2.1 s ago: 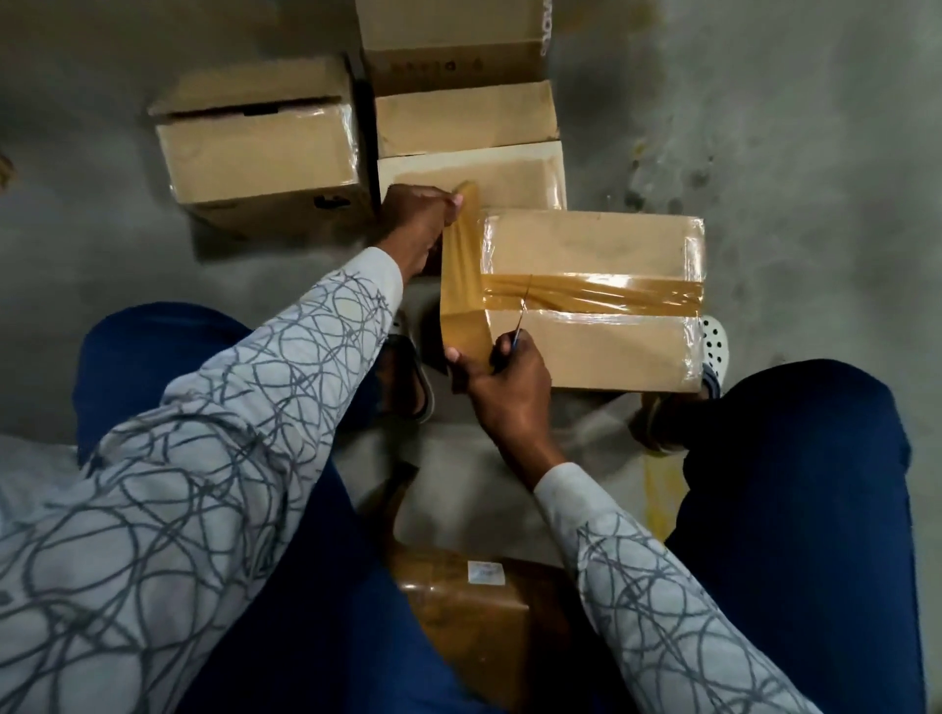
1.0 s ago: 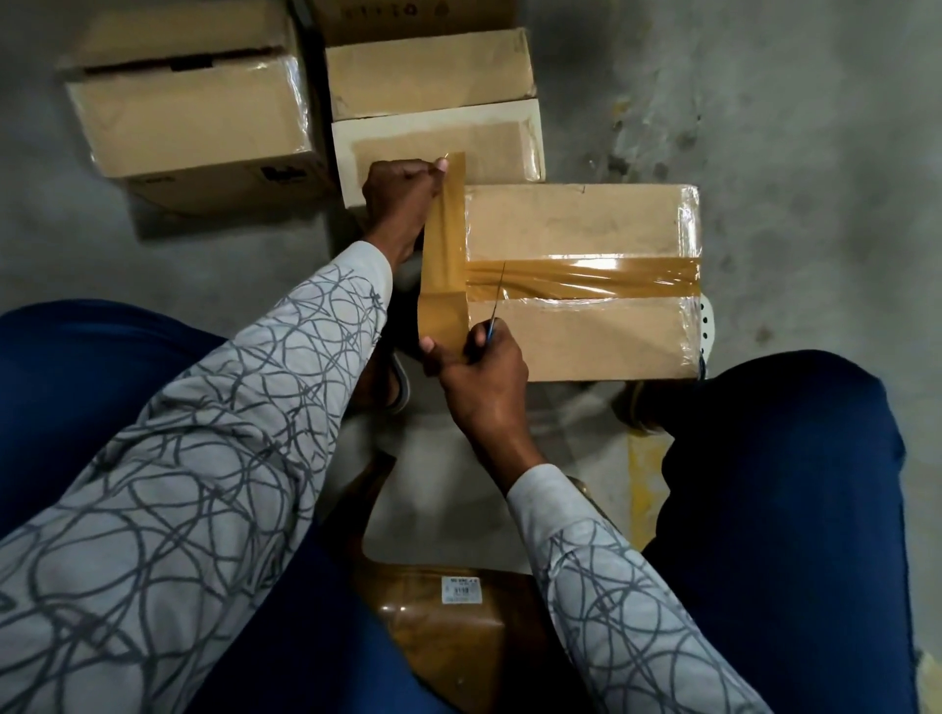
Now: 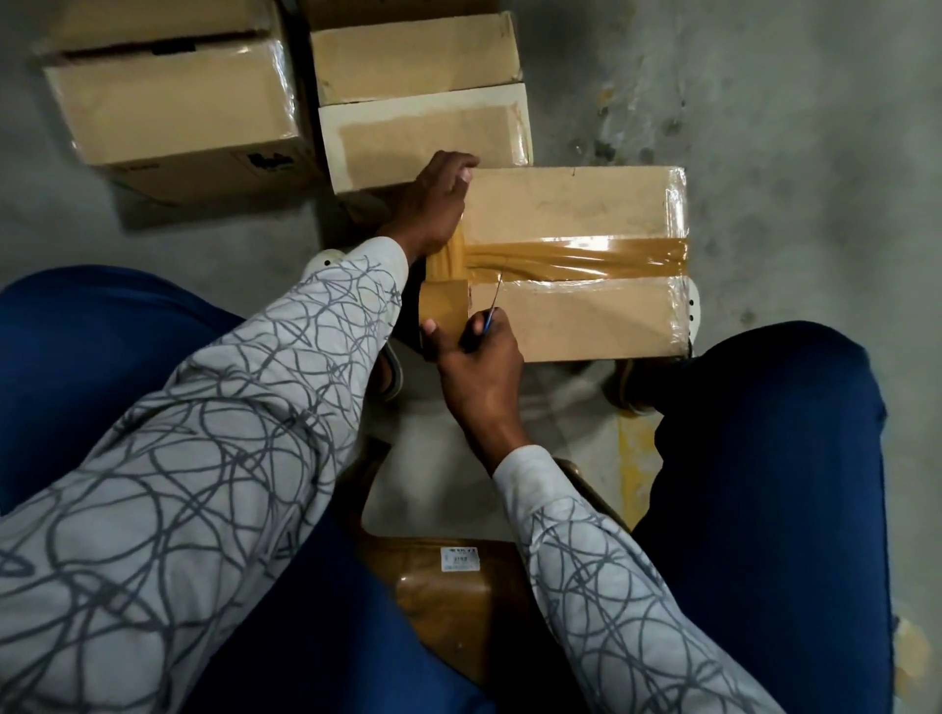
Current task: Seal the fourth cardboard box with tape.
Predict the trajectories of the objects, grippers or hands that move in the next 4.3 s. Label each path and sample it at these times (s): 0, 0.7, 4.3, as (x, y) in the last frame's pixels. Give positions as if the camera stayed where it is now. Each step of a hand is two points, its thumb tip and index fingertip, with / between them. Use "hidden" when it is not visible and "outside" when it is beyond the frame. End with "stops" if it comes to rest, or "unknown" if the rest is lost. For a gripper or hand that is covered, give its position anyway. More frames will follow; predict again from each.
roll of brown packing tape: (443, 309) (429, 436) (455, 460)
blue-handled knife: (490, 312) (471, 420) (483, 319)
left hand: (465, 172)/(477, 170) (461, 172)/(473, 172) (446, 425)/(431, 413)
right hand: (429, 317)/(467, 334) (427, 426)/(456, 437) (444, 367)/(493, 348)

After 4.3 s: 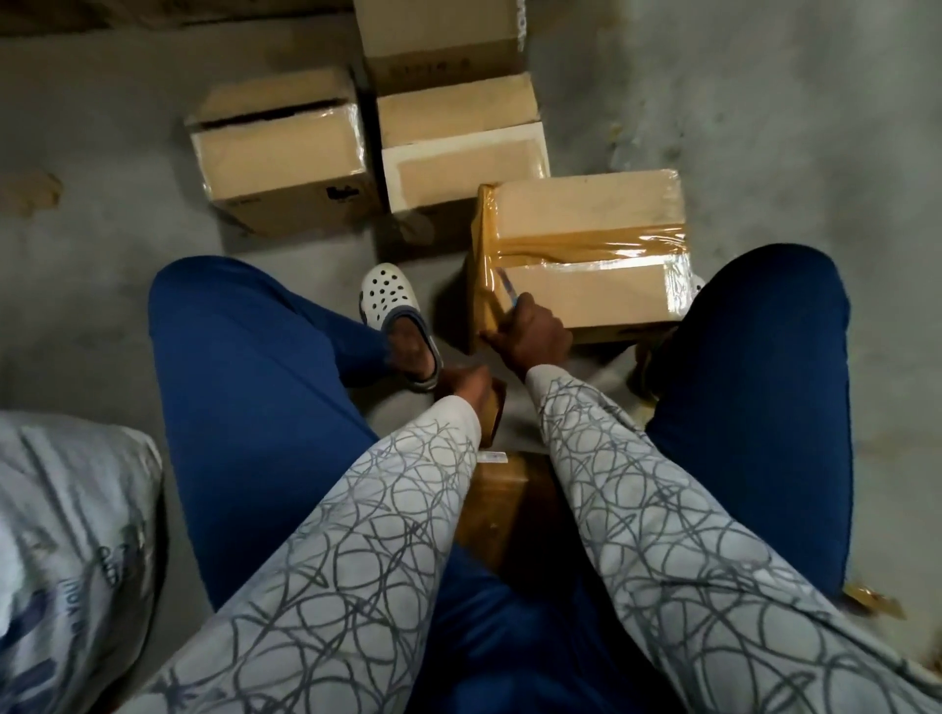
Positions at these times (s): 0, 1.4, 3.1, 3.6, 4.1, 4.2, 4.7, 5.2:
roll of brown packing tape: (489, 409) hidden (672, 337) (725, 265) (724, 209) (719, 209) (721, 236) (746, 210)
blue-handled knife: (509, 289) hidden (739, 304) (788, 232) (790, 170) (780, 170) (775, 195) (788, 180)

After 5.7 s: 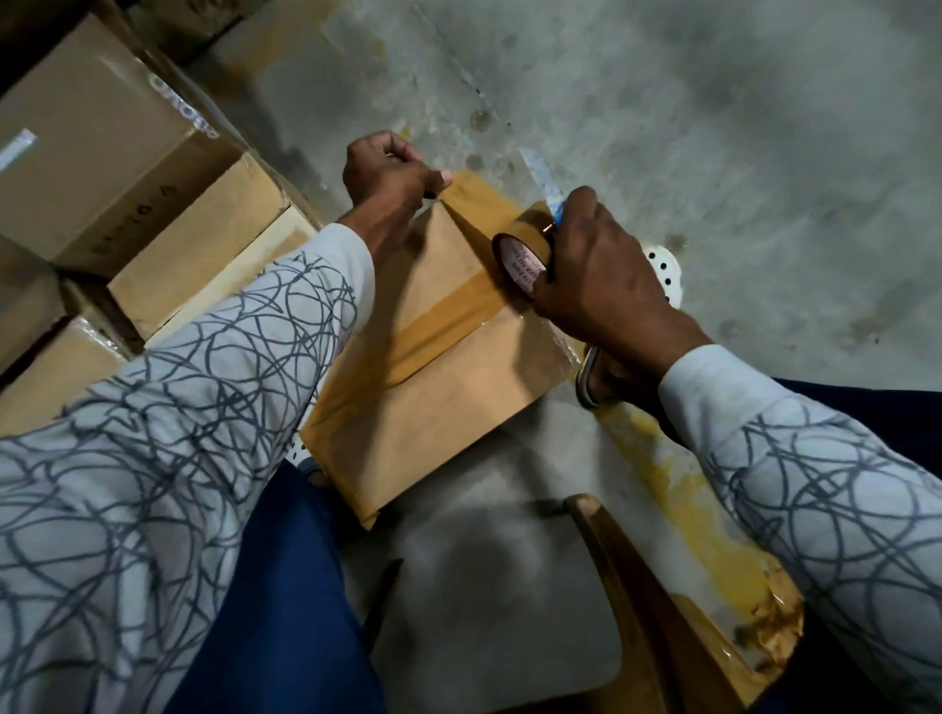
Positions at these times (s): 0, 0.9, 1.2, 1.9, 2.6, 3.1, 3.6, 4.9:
roll of brown packing tape: (528, 255) (514, 274) (554, 343) (563, 431) (556, 422) (571, 434) (563, 440) (558, 457)
blue-handled knife: (551, 197) (531, 208) (563, 280) (593, 393) (594, 394) (601, 395) (605, 406) hidden
left hand: (449, 182)/(418, 164) (440, 267)/(467, 187) (442, 265)/(459, 197) (438, 259)/(462, 182) (547, 339)/(534, 339) (552, 388)/(551, 385) (562, 422)/(558, 416) (571, 464)/(569, 462)
right hand: (508, 236)/(562, 219) (501, 248)/(549, 220) (540, 318)/(588, 290) (552, 430)/(595, 416) (532, 417)/(582, 406) (549, 416)/(587, 406) (557, 436)/(589, 426) (568, 420)/(568, 435)

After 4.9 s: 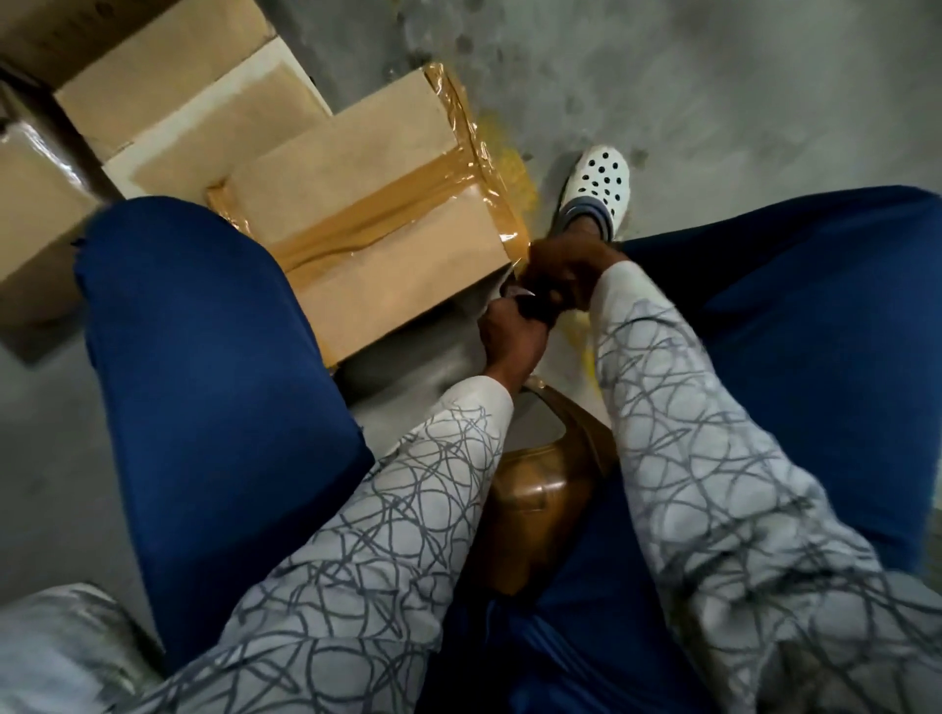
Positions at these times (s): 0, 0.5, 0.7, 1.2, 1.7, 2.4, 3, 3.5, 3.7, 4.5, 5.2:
roll of brown packing tape: (527, 302) (537, 301) (538, 305) (537, 307) (541, 329) (507, 318) (464, 321) (455, 418) (440, 415) (447, 419) (445, 424)
blue-handled knife: hidden hidden hidden hidden hidden (556, 223) (549, 286) (536, 396) (510, 387) (516, 374) (527, 367)
left hand: (539, 306)/(536, 308) (545, 305)/(539, 287) (538, 324)/(539, 316) (531, 316)/(541, 290) (529, 325)/(537, 317) (504, 303)/(506, 308) (452, 344)/(449, 327) (416, 413)/(357, 330) (445, 416)/(426, 348) (402, 386)/(412, 382) (396, 402)/(410, 406)

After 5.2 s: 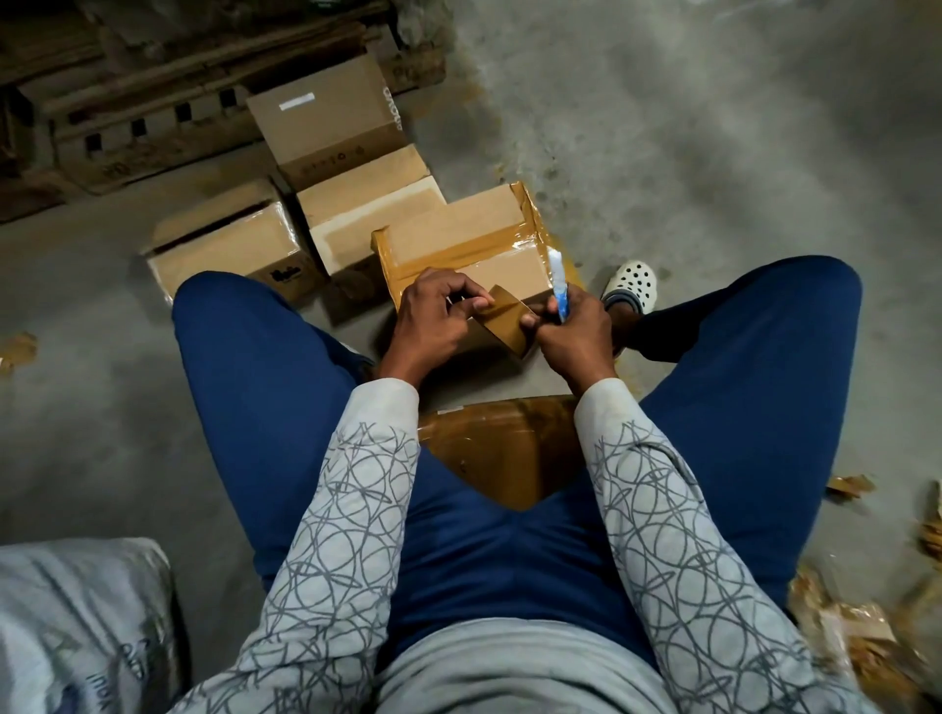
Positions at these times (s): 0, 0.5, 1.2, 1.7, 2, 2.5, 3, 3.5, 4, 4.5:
roll of brown packing tape: (508, 321) (522, 311) (533, 324) (539, 316) (555, 304) (557, 280) (537, 278) (520, 288) (519, 296) (521, 288)
blue-handled knife: (559, 289) (585, 298) (599, 297) (602, 282) (622, 277) (622, 264) (587, 273) (553, 284) (581, 285) (583, 279)
left hand: (482, 304)/(491, 300) (504, 330)/(502, 317) (505, 344)/(511, 340) (499, 338)/(504, 329) (493, 333)/(521, 311) (484, 286)/(456, 245) (507, 297)/(504, 291) (499, 304)/(493, 309) (477, 294)/(477, 290) (492, 294)/(491, 289)
right hand: (525, 319)/(543, 313) (543, 319)/(557, 306) (532, 316)/(566, 302) (541, 300)/(579, 292) (558, 287)/(595, 287) (555, 274)/(588, 279) (527, 289)/(557, 290) (505, 294)/(534, 297) (516, 296)/(553, 301) (517, 293)/(550, 296)

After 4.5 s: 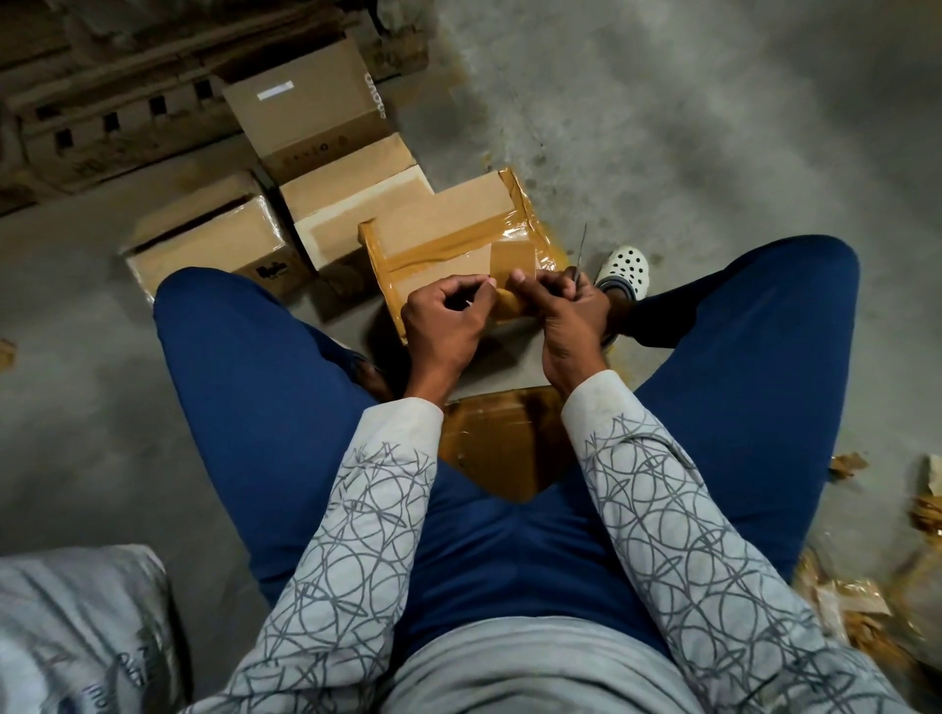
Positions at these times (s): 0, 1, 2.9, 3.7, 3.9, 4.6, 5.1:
brown PICO cardboard box: (456, 250) (456, 250) hidden (465, 234) (453, 234) (448, 271) (441, 271)
roll of brown packing tape: (514, 277) (550, 321) hidden (532, 365) stops
blue-handled knife: (577, 265) (579, 291) hidden (584, 195) (576, 193) (461, 296) (456, 260)
left hand: (484, 284)/(483, 279) (454, 307)/(458, 315) unknown
right hand: (511, 282)/(544, 284) (566, 298)/(576, 295) unknown

